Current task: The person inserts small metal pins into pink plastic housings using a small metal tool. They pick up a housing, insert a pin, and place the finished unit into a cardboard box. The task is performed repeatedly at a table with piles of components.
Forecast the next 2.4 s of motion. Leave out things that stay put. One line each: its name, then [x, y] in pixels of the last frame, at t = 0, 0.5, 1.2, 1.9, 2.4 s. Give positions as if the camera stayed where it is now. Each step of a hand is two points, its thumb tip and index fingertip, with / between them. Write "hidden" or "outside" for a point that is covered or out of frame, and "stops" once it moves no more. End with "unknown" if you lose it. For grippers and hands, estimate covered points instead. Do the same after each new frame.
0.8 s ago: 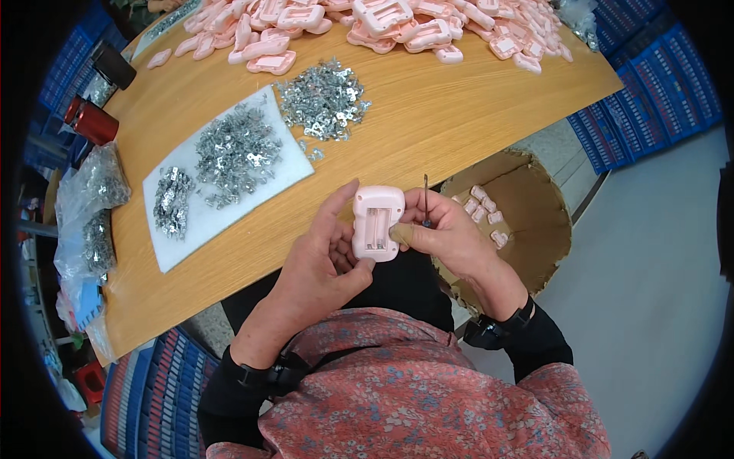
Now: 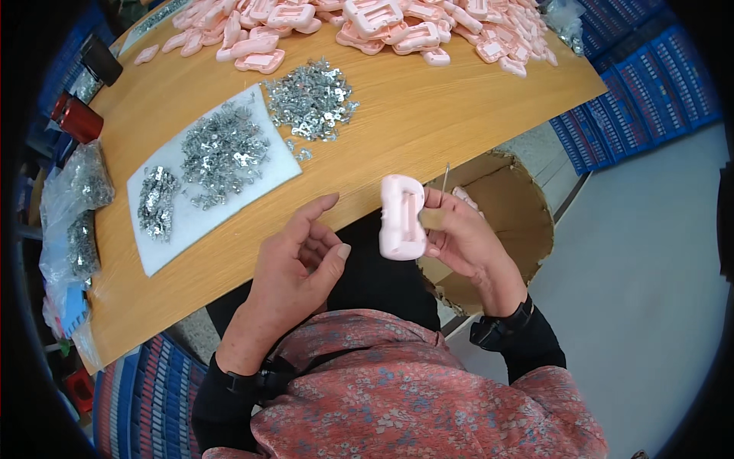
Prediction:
pink plastic housing: [401, 217] [423, 199] hidden hidden hidden
thin metal tool: [444, 188] [425, 171] [500, 232] hidden hidden
pink plastic housing: [255, 47] [255, 47] [255, 47] [263, 44] [240, 84]
left hand: [339, 250]/[333, 198] [348, 251]/[344, 207] [264, 185]/[263, 155] [256, 51]/[263, 43] [228, 82]/[246, 79]
right hand: [418, 210]/[399, 198] [436, 179]/[378, 188] [492, 236]/[496, 234] [494, 201]/[491, 197] [365, 150]/[363, 124]

